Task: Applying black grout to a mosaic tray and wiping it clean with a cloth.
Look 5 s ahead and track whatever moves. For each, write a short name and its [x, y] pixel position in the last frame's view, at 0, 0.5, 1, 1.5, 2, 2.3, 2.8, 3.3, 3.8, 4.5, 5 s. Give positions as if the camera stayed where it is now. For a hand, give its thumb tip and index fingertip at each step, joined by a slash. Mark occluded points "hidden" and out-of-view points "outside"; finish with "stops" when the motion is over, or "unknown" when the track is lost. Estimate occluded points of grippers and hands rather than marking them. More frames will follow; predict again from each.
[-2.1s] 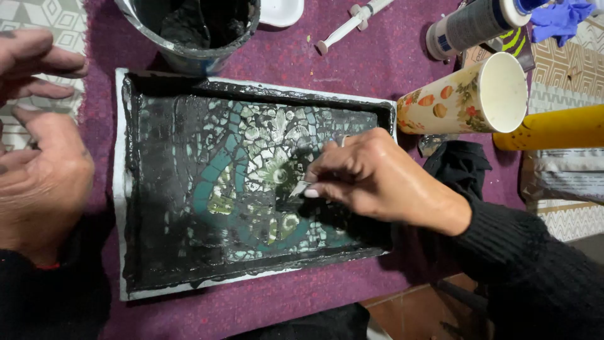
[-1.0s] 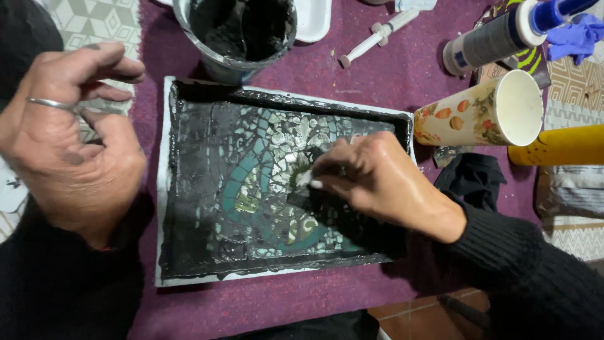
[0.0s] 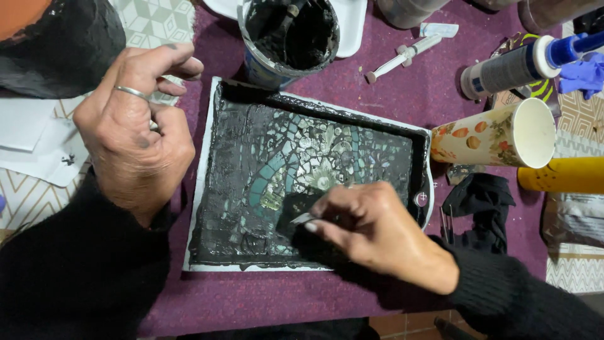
small flat grout scraper: [296, 219] [300, 196] [324, 177] [295, 173] [362, 184] [399, 165] [363, 46] [326, 60] [331, 64] [341, 77] [364, 77]
left hand: [161, 106]/[185, 43] [155, 108]/[174, 43] [156, 106]/[177, 43] [150, 113]/[172, 46] [226, 107]/outside [273, 154]/outside [295, 103]/outside [300, 89]/outside [288, 86]/outside [286, 82]/outside [288, 83]/outside
right hand: [317, 226]/[322, 228] [319, 203]/[324, 203] [336, 178]/[338, 178] [311, 183]/[311, 180] [378, 245]/[379, 243] [401, 201]/[417, 213] [377, 60]/[379, 68] [346, 65]/[355, 72] [350, 67]/[358, 66] [363, 77]/[372, 71] [391, 75]/[394, 71]

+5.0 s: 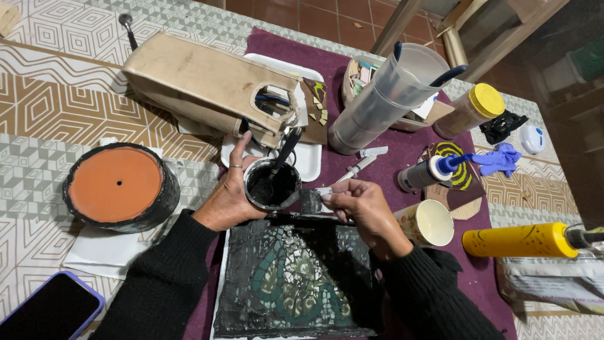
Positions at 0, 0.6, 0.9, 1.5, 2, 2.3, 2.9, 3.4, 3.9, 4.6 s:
small flat grout scraper: [314, 200] [291, 197] [293, 202] [309, 188] [322, 177] [329, 185] [327, 192] [309, 187] [316, 208] [331, 188]
plastic cup of black grout with a spoon: [272, 184] [271, 185] [270, 186] [270, 183] [293, 199] [302, 205] [301, 187] [299, 182] [294, 179] [299, 187]
left hand: [273, 208]/[249, 132] [271, 208]/[245, 130] [271, 207]/[245, 130] [273, 212]/[246, 134] [288, 234]/[275, 137] [291, 240]/[284, 143] [308, 222]/[265, 144] [316, 211]/[255, 141] [307, 211]/[244, 137] [310, 216]/[264, 142]
right hand: [327, 198]/[331, 193] [303, 218]/[296, 217] [304, 225]/[302, 224] [341, 205]/[335, 200] [340, 181]/[342, 168] [340, 184]/[337, 174] [342, 187]/[344, 188] [330, 199]/[327, 195] [344, 221]/[340, 216] [351, 181]/[347, 178]

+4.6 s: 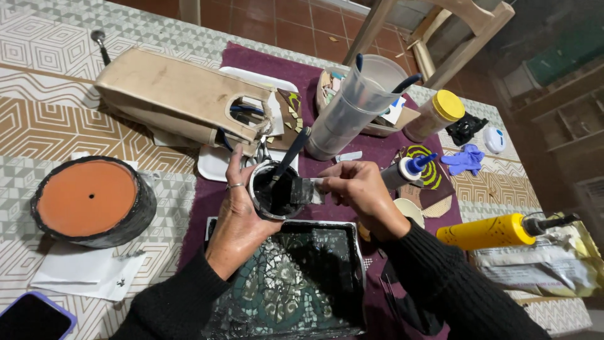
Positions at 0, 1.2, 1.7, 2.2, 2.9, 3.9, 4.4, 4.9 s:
small flat grout scraper: [306, 191] [357, 234] [348, 242] [273, 239] [249, 234] [289, 249] [312, 233] [301, 231]
left hand: [286, 218]/[237, 148] [274, 220]/[247, 146] [243, 255]/[215, 159] [195, 225]/[162, 198] [181, 219]/[147, 197] [185, 222]/[159, 195] [184, 225]/[166, 196] [184, 220]/[164, 193]
right hand: [325, 183]/[320, 180] [379, 234]/[379, 232] [357, 252]/[358, 230] [290, 255]/[276, 240] [265, 247]/[253, 237] [303, 271]/[290, 258] [325, 249]/[316, 237] [310, 244]/[304, 235]

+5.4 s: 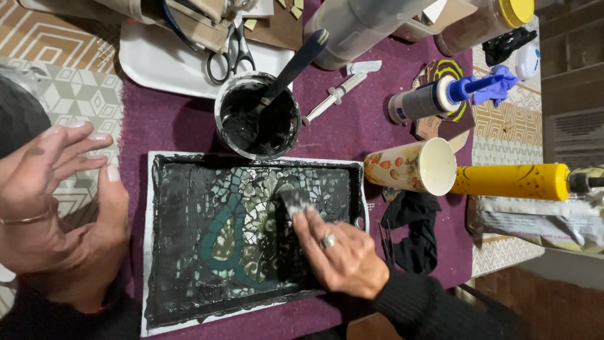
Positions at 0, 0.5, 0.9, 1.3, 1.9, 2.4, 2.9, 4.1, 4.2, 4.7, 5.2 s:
small flat grout scraper: [296, 201] [295, 209] [289, 208] [286, 182] [286, 192] [294, 191] [314, 228] [341, 110] [333, 107] [359, 96] [516, 232]
left hand: [110, 168]/[49, 131] [108, 169]/[55, 135] [109, 167]/[56, 132] [104, 172]/[51, 134] [105, 169]/[53, 137] [92, 167]/[38, 128] [97, 169]/[32, 134] [147, 262]/[78, 207] [143, 262]/[71, 213] [123, 265]/[64, 215] [246, 283]/[263, 271]
right hand: [310, 224]/[301, 214] [312, 236]/[301, 219] [305, 237]/[291, 218] [297, 204]/[286, 192] [299, 225]/[285, 207] [313, 209]/[299, 199] [345, 254]/[332, 240] [360, 135]/[357, 121] [353, 130]/[349, 113] [376, 117]/[372, 102] [528, 260]/[526, 247]

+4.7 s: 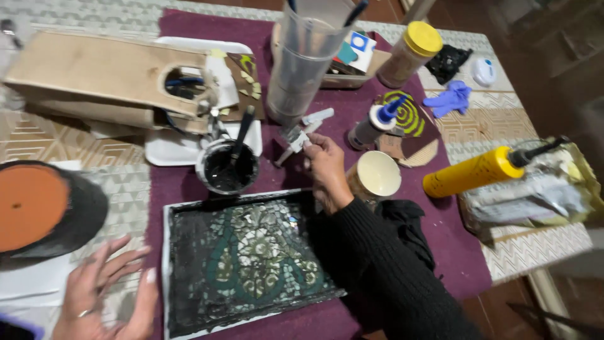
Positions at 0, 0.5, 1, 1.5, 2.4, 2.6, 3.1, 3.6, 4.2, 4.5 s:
small flat grout scraper: [295, 137] [471, 201] [463, 165] [391, 191] hidden hidden [395, 210] stops
black cloth: [406, 227] [406, 227] [382, 212] [417, 247] [530, 216] [502, 263] [439, 306] [302, 283] [301, 284] [301, 291]
left hand: [144, 286]/[102, 243] [253, 308]/[263, 294] [421, 207]/[419, 189] [468, 286]/[459, 276] [566, 197]/[572, 197] [492, 243]/[492, 231] outside outside [186, 313]/[172, 310] [178, 313]/[172, 304]
right hand: [308, 146]/[305, 138] [476, 219]/[477, 210] [477, 173]/[483, 163] [406, 190]/[408, 178] [569, 268]/[542, 236] [588, 289]/[568, 247] [448, 327]/[429, 297] [307, 310]/[288, 290] [302, 302]/[284, 282] [303, 298]/[289, 285]

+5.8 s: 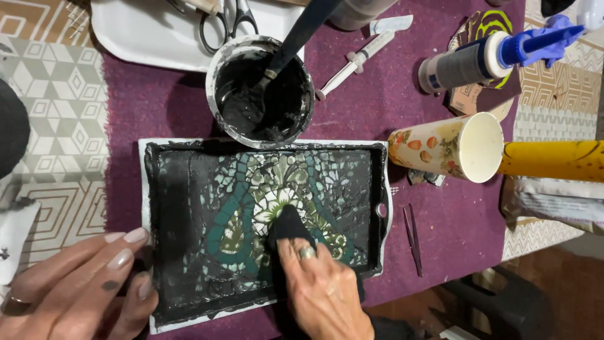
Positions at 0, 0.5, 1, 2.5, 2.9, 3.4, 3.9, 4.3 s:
black cloth: [288, 228] [290, 219] [288, 205] [299, 231] [293, 234] [305, 224] [273, 231] [260, 236]
left hand: [147, 268]/[129, 256] [143, 269]/[128, 253] [152, 267]/[135, 254] [149, 253]/[137, 243] [146, 257]/[129, 248] [256, 312]/[268, 264] [188, 243]/[224, 212] [187, 237]/[209, 202]
right hand: [295, 265]/[287, 226] [294, 259]/[286, 222] [296, 253]/[284, 211] [306, 278]/[300, 231] [303, 278]/[291, 239] [306, 268]/[298, 233] [280, 259]/[268, 236] [266, 263]/[249, 241]

